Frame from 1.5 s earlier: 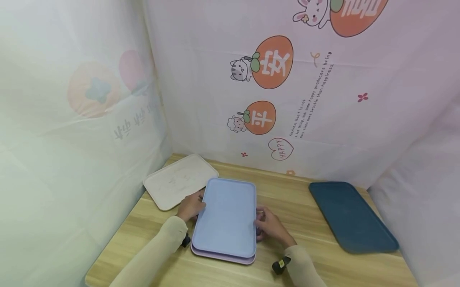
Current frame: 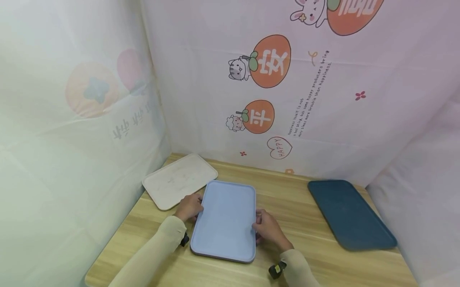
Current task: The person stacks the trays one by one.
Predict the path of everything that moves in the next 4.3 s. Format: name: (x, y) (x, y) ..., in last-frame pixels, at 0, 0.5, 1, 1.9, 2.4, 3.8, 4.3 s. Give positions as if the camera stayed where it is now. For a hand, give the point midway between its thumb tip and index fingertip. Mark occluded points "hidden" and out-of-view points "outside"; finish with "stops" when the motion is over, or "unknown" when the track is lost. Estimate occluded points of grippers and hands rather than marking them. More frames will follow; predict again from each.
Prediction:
left hand: (206, 205) (207, 205) (208, 205) (204, 199) (188, 194) (162, 195) (158, 196)
right hand: (259, 219) (259, 219) (259, 219) (256, 208) (245, 204) (229, 197) (222, 198)

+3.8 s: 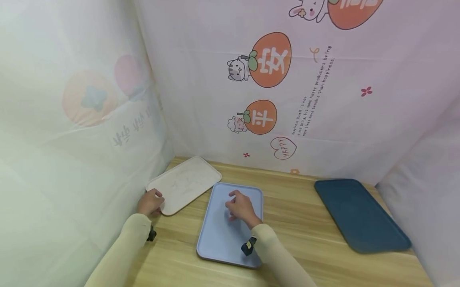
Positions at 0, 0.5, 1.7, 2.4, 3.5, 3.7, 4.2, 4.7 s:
right hand: (232, 200) (225, 201) (212, 199) (205, 198) (199, 200) (199, 203) (199, 203) (204, 191)

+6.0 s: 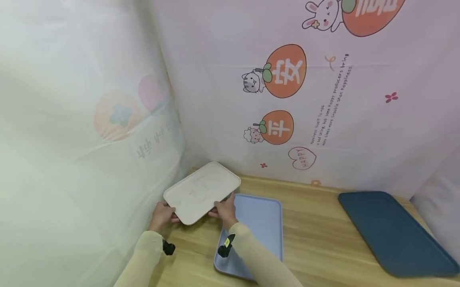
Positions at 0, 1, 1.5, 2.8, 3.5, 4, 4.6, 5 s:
white tray: (202, 192) (212, 194) (218, 197) (223, 204) (229, 210) (234, 215) (241, 222) (244, 226)
left hand: (178, 207) (183, 203) (185, 205) (201, 196) (210, 199) (214, 205) (220, 213) (223, 215)
right hand: (228, 197) (241, 199) (247, 199) (257, 202) (264, 206) (270, 209) (274, 214) (279, 219)

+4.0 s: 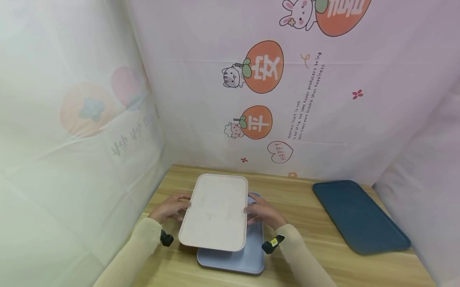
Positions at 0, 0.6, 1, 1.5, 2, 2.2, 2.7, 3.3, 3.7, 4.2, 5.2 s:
white tray: (216, 210) (223, 217) (226, 221) (229, 224) stops
left hand: (196, 201) (201, 209) (205, 210) (209, 214) (211, 219) (211, 220) (212, 219) (212, 215) (214, 214) stops
right hand: (251, 202) (255, 206) (260, 211) (261, 215) (262, 218) (263, 218) (263, 218) (263, 217) (263, 216) (293, 206) (348, 205)

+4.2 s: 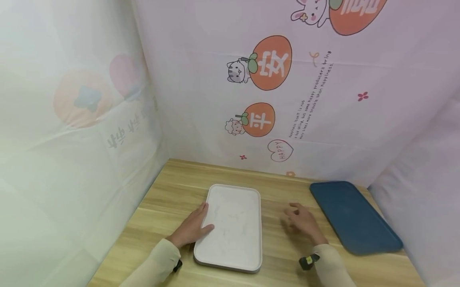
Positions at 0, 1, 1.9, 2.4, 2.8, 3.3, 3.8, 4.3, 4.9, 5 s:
dark teal tray: (354, 216) (354, 216) (351, 218) (350, 218) (350, 218) (349, 218) (341, 219) (332, 223) (325, 227) (324, 228)
right hand: (292, 206) (346, 206) (382, 216) unknown

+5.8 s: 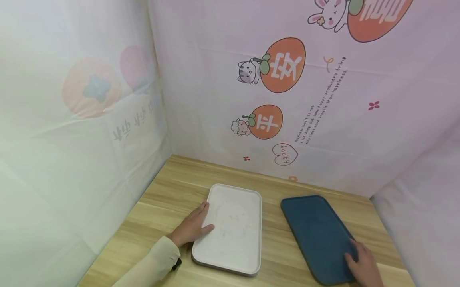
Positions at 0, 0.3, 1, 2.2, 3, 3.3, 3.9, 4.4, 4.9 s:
dark teal tray: (319, 238) (318, 238) (315, 239) (310, 238) (310, 238) (311, 238) (311, 234) (310, 224) (299, 218)
right hand: (355, 247) (354, 247) (352, 250) (347, 245) (353, 245) (353, 246) (353, 246) (351, 237) (336, 230)

